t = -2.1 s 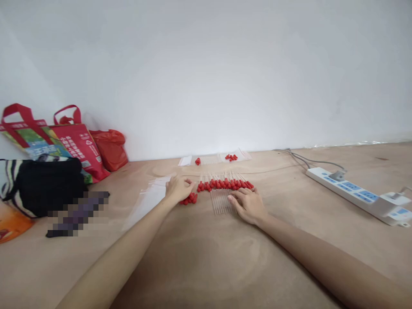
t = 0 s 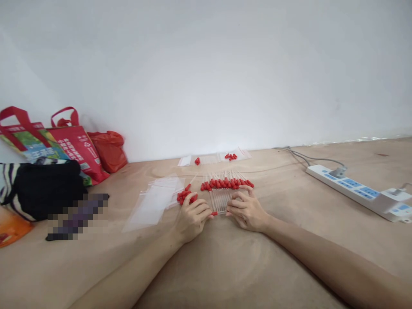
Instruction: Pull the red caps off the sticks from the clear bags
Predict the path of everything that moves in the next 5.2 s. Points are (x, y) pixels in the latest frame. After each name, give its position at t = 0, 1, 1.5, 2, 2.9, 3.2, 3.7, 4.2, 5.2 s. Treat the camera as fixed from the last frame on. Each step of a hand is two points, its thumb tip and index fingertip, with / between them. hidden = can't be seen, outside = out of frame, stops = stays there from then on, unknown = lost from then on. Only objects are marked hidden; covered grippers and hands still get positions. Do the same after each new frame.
red cap: (214, 214) (185, 184) hidden hidden hidden hidden hidden hidden hidden
clear stick: (223, 213) (237, 193) (234, 201) (234, 202) hidden hidden hidden hidden hidden
red cap: (188, 187) (188, 187) (189, 188) (189, 188) (207, 212) (210, 209) (211, 214) (183, 202) hidden
clear stick: (194, 179) (194, 179) (194, 179) (194, 179) (218, 209) (219, 208) (220, 214) (237, 187) (233, 201)
left hand: (212, 212)/(212, 217) (186, 186)/(185, 179) (193, 182)/(188, 187) (193, 186)/(188, 186) (214, 213)/(210, 214) (212, 210)/(212, 209) (211, 216)/(209, 221) (184, 201)/(186, 208) (184, 186)/(188, 188)
right hand: (227, 212)/(226, 213) (244, 196)/(238, 194) (236, 198)/(232, 198) (233, 200)/(230, 198) (223, 211)/(220, 207) (226, 208)/(219, 207) (228, 213)/(224, 214) (245, 192)/(240, 192) (238, 198)/(236, 199)

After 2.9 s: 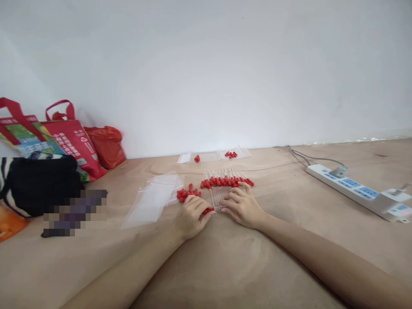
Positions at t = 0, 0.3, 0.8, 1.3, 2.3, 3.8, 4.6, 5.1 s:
red cap: (208, 210) (211, 207) (212, 213) (184, 200) hidden hidden hidden hidden
clear stick: (220, 208) (220, 206) (221, 213) (239, 185) (234, 200) hidden hidden hidden
red cap: hidden hidden hidden (202, 187) (202, 187) (206, 209) (213, 217) (211, 220)
clear stick: hidden hidden hidden hidden hidden (218, 205) (220, 217) (219, 219)
left hand: (214, 211)/(210, 212) (212, 208)/(212, 207) (211, 214)/(209, 219) (184, 199)/(185, 206) (184, 184)/(187, 186) (206, 211)/(206, 214) (216, 219)/(211, 222) (213, 218)/(208, 228)
right hand: (223, 209)/(220, 205) (226, 206)/(219, 205) (228, 212)/(224, 212) (245, 190)/(241, 190) (238, 196)/(236, 197) (230, 214)/(226, 199) (224, 216)/(223, 217) (225, 219)/(224, 219)

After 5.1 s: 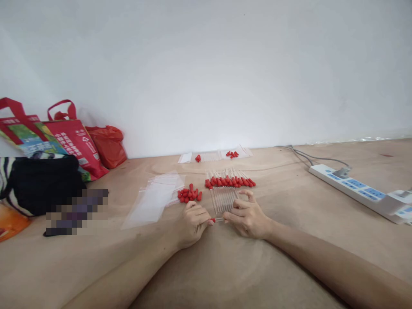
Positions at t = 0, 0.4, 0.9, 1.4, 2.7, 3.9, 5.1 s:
red cap: (212, 221) (201, 210) (183, 186) (188, 187) hidden hidden hidden
clear stick: (220, 220) (237, 190) (240, 197) (238, 200) hidden hidden hidden
red cap: hidden hidden hidden (207, 185) (205, 187) (214, 211) (197, 211)
clear stick: hidden hidden hidden hidden (205, 177) (224, 209) (237, 197)
left hand: (214, 219)/(209, 229) (200, 210)/(204, 214) (183, 189)/(180, 181) (195, 187)/(191, 187) (201, 192)/(199, 194) (217, 218)/(217, 212) (193, 213)/(198, 212)
right hand: (226, 219)/(225, 220) (245, 194)/(240, 194) (247, 195)/(243, 196) (239, 196)/(238, 197) (241, 193)/(238, 184) (230, 210)/(226, 211) (246, 199)/(244, 201)

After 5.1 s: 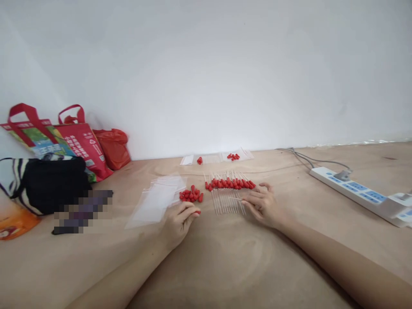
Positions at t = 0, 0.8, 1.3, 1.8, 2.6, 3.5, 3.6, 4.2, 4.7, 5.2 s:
red cap: (198, 212) (186, 187) hidden hidden hidden hidden hidden hidden hidden hidden
red cap: hidden hidden hidden hidden (212, 211) (218, 217) (218, 219) (195, 195) hidden hidden
clear stick: hidden hidden hidden (204, 169) (225, 211) (226, 217) (226, 218) (244, 193) (244, 201) hidden
left hand: (194, 214)/(199, 213) (192, 185)/(188, 184) (206, 182)/(200, 185) (207, 177)/(205, 180) (211, 213)/(210, 214) (216, 217)/(217, 218) (216, 218)/(218, 220) (193, 198)/(197, 190) (203, 192)/(199, 191) (212, 179)/(203, 193)
right hand: (246, 201)/(244, 203) (241, 203)/(241, 200) (238, 209)/(239, 199) (238, 214)/(238, 196) (231, 215)/(229, 198) (231, 216)/(229, 216) (231, 218)/(230, 217) (245, 197)/(239, 196) (248, 198)/(243, 197) (241, 199)/(241, 197)

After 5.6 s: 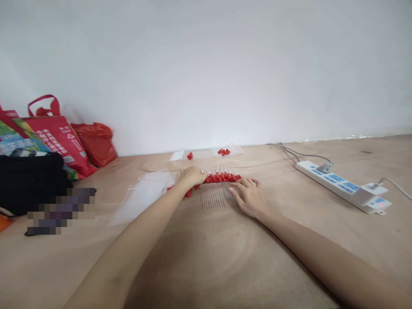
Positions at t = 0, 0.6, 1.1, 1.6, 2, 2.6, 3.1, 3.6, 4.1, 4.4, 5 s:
red cap: (199, 189) (202, 202) (203, 206) (206, 211) (188, 200) hidden hidden hidden hidden hidden hidden
clear stick: hidden (216, 200) (213, 205) (213, 210) (226, 189) (224, 195) hidden hidden hidden hidden hidden
red cap: hidden hidden hidden hidden hidden hidden (203, 180) (197, 199) (203, 204) (204, 208) (203, 216)
clear stick: hidden hidden hidden hidden hidden hidden hidden (212, 193) (214, 203) (212, 208) (212, 214)
left hand: (208, 173)/(202, 180) (198, 203)/(196, 204) (205, 208)/(206, 203) (204, 210)/(204, 214) (185, 201)/(191, 197) (197, 187)/(191, 189) (209, 182)/(206, 179) (191, 201)/(193, 200) (201, 209)/(204, 204) (203, 210)/(205, 209) (198, 214)/(200, 219)
right hand: (232, 189)/(230, 186) (220, 206)/(217, 186) (217, 206)/(215, 204) (216, 209)/(213, 210) (233, 190)/(228, 189) (225, 192)/(222, 191) (217, 199)/(220, 192) (221, 196)/(221, 179) (216, 205)/(215, 203) (215, 209)/(215, 209) (217, 213)/(217, 214)

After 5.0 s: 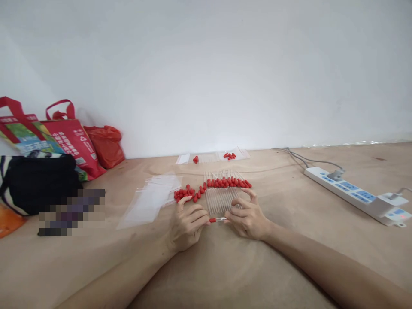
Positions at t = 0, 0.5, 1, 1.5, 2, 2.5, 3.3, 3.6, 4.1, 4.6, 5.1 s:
red cap: (212, 221) (196, 206) hidden hidden hidden hidden hidden hidden hidden hidden hidden
clear stick: (221, 219) (228, 200) (239, 197) (237, 201) hidden hidden hidden hidden hidden hidden hidden
red cap: hidden hidden (205, 185) (205, 186) (206, 195) (209, 209) (213, 218) (213, 218) (212, 219) (166, 183) (170, 189)
clear stick: hidden hidden hidden (206, 176) (199, 168) (220, 205) (222, 215) (222, 216) (222, 216) (230, 193) (233, 197)
left hand: (207, 219)/(209, 224) (190, 206)/(196, 204) (199, 188)/(197, 191) (207, 181)/(202, 190) (199, 176)/(196, 181) (208, 212)/(208, 216) (212, 217)/(211, 221) (211, 217)/(212, 222) (210, 219)/(211, 222) (166, 186)/(169, 181) (177, 187)/(174, 188)
right hand: (226, 219)/(226, 219) (237, 201)/(235, 204) (245, 194)/(238, 191) (236, 200)/(236, 197) (240, 193)/(238, 192) (227, 211)/(223, 201) (229, 214)/(228, 216) (231, 214)/(230, 216) (230, 215)/(227, 217) (239, 195)/(232, 193) (234, 197)/(230, 196)

